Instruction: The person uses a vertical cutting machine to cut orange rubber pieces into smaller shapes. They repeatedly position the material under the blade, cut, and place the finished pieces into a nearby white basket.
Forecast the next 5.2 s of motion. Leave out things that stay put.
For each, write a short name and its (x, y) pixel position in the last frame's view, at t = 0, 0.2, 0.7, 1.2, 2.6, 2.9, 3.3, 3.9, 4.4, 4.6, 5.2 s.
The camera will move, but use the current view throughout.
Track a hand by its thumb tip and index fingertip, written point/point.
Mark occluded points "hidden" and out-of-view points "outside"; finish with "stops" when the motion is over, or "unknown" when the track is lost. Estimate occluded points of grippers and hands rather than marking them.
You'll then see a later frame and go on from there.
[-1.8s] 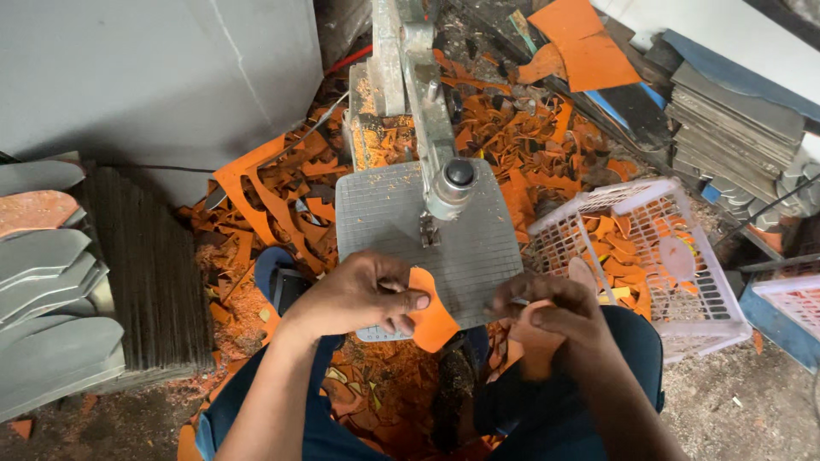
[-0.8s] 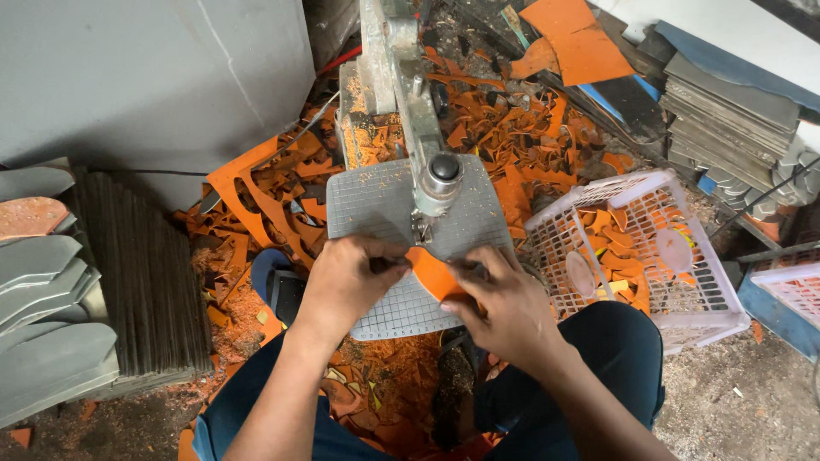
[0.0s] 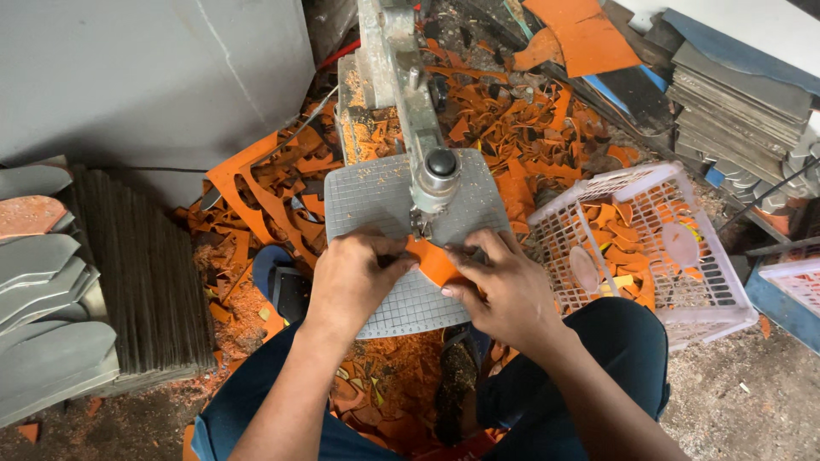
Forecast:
curved orange rubber piece: (433, 261) (433, 260) (432, 261) (433, 262) (423, 257) (422, 255) (421, 253) (419, 251) (415, 247) stops
left hand: (412, 265)/(405, 248) (412, 263)/(409, 249) (411, 262)/(409, 248) (422, 279)/(407, 240) (412, 280)/(401, 227) (410, 277)/(401, 231) (409, 271)/(401, 216) (406, 269)/(402, 212) (399, 262)/(404, 204) (398, 261)/(405, 204) (398, 254)/(404, 210)
right hand: (446, 292)/(450, 258) (446, 290)/(449, 256) (440, 291)/(448, 257) (431, 291)/(452, 255) (430, 290)/(449, 263) (430, 287)/(449, 263) (425, 286)/(446, 260) (422, 282)/(443, 257) (411, 281)/(443, 256) (409, 279)/(445, 251) (407, 282)/(451, 241)

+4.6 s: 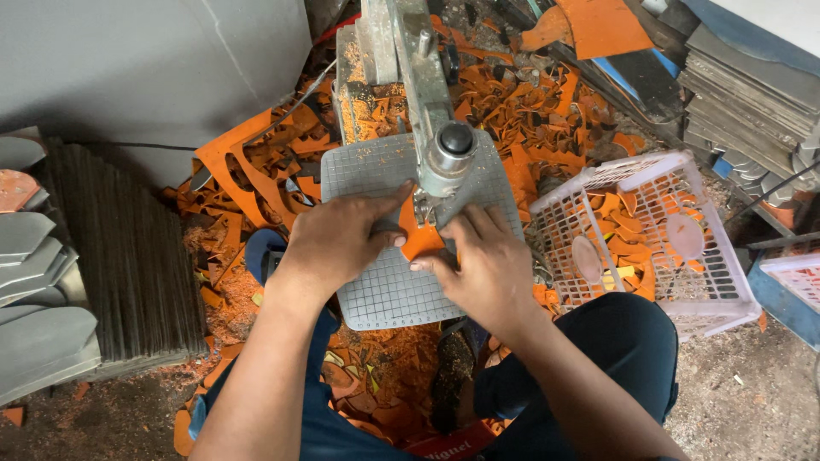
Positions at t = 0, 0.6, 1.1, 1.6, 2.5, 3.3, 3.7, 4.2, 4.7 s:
curved orange rubber piece: (419, 232) (418, 229) (415, 227) (415, 224) (412, 220) (409, 216) (408, 214) (407, 210) (405, 204)
left hand: (402, 246)/(410, 187) (402, 238)/(409, 193) (399, 233)/(411, 190) (398, 228)/(409, 184) (416, 251)/(397, 216) (411, 242)/(395, 205) (408, 240)/(391, 204) (405, 234)/(390, 200) (405, 228)/(394, 194)
right hand: (412, 264)/(450, 237) (410, 267)/(457, 227) (405, 264)/(453, 226) (409, 259)/(453, 224) (461, 208)/(456, 210) (459, 204)/(459, 207) (462, 204)/(463, 210) (462, 202)/(461, 204) (464, 201)/(462, 203)

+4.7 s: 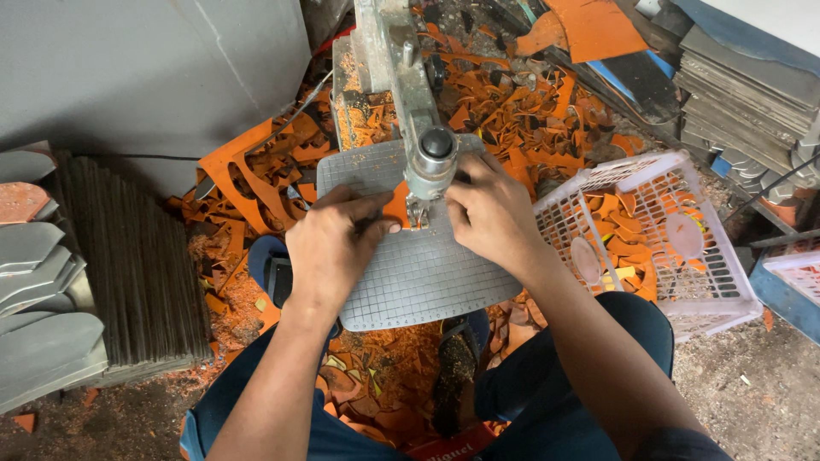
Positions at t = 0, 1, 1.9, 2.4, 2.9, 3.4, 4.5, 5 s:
curved orange rubber piece: (400, 206) (478, 167) (507, 263) (447, 264) (484, 154) (440, 255) (433, 243) (432, 240)
left hand: (399, 230)/(388, 196) (392, 178)/(388, 147) (460, 302)/(458, 258) (393, 238)/(374, 217) (374, 221)/(359, 206) (405, 260)/(399, 233) (417, 259)/(403, 236) (418, 264)/(401, 231)
right hand: (459, 202)/(457, 204) (470, 177)/(482, 169) (586, 236)/(540, 236) (473, 265)/(464, 250) (508, 155)/(506, 151) (461, 255)/(468, 238) (435, 275)/(449, 236) (431, 273)/(451, 235)

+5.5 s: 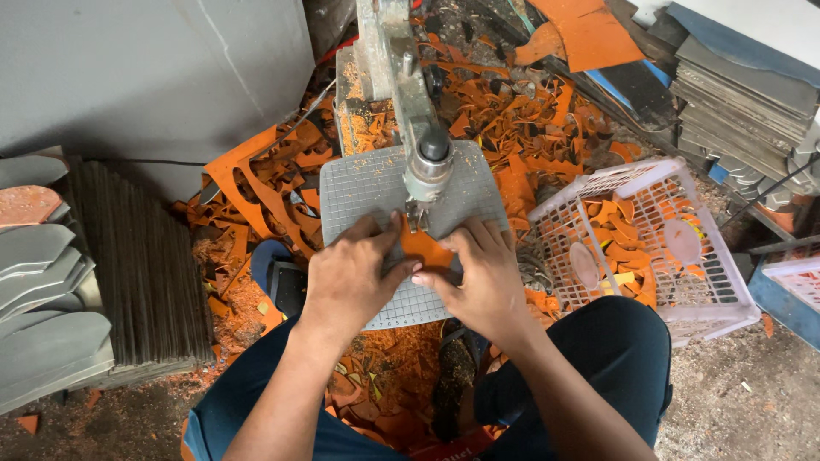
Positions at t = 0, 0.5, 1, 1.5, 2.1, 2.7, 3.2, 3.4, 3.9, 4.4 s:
curved orange rubber piece: (424, 246) (420, 245) (418, 241) (417, 236) (415, 235) (413, 238) (410, 235) stops
left hand: (416, 269)/(397, 218) (411, 266)/(397, 212) (409, 259)/(397, 207) (404, 253)/(399, 205) (405, 245)/(402, 197) (423, 276)/(402, 219) (412, 277)/(399, 218) (410, 275)/(402, 217) (405, 271)/(403, 208) (403, 269)/(402, 203)
right hand: (416, 278)/(445, 245) (409, 276)/(440, 248) (406, 270)/(439, 246) (404, 265)/(434, 241) (397, 264)/(433, 239) (436, 254)/(448, 219) (428, 255)/(441, 212) (427, 256)/(443, 211) (426, 257)/(433, 208) (424, 255)/(432, 205)

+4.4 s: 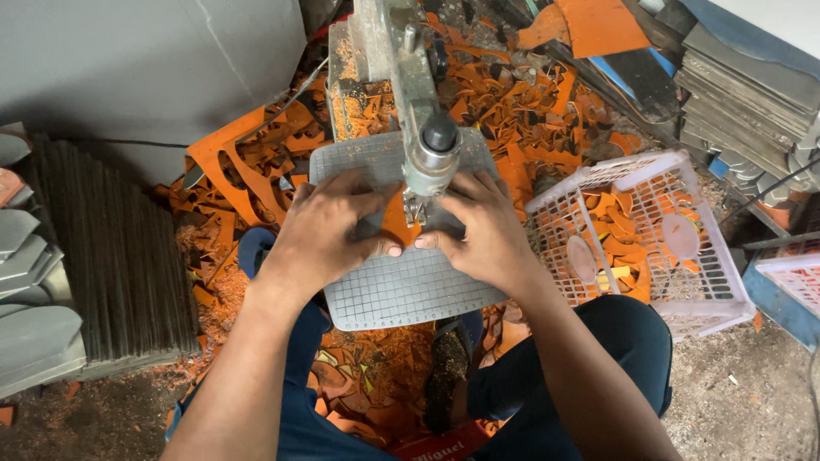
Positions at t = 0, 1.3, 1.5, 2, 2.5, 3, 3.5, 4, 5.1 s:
curved orange rubber piece: (401, 220) (397, 213) (397, 212) (395, 207) (392, 201) (393, 182) (463, 170) (459, 294) hidden
left hand: (397, 261)/(397, 190) (402, 244)/(390, 195) (401, 243)/(389, 193) (399, 238)/(389, 189) (397, 232)/(387, 184) (385, 198)/(382, 177) (367, 169)/(361, 152) (363, 175)/(361, 153) (369, 182)/(366, 155)
right hand: (419, 246)/(428, 193) (457, 215)/(432, 200) (458, 216)/(433, 200) (455, 214)/(431, 198) (455, 215)/(445, 210) (451, 208)/(446, 194) (456, 200)/(460, 163) (484, 306)/(470, 269) (362, 442)/(363, 419)

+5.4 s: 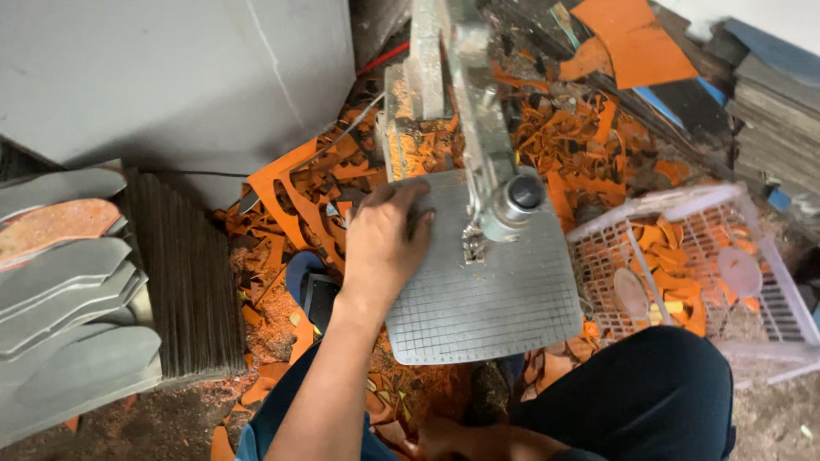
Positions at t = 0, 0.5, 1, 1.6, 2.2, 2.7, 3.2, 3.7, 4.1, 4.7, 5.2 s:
curved orange rubber piece: hidden hidden (498, 311) (540, 289) (493, 285) (489, 284) (481, 278) stops
left hand: (427, 216)/(425, 188) (427, 210)/(424, 181) (470, 314)/(471, 305) (452, 298)/(462, 288) (458, 310)/(469, 294) (452, 293)/(451, 278) (447, 274)/(445, 258) (446, 269)/(448, 254) (446, 266)/(451, 249) (452, 272)/(455, 252) (452, 271)/(450, 251)
right hand: (403, 455)/(403, 434) (437, 388)/(442, 373) (535, 289)/(518, 290) (549, 300)/(557, 284) (470, 331)/(471, 287) (495, 312)/(506, 267) (492, 311)/(495, 268) (492, 304)/(496, 264) (490, 299)/(502, 263) stops

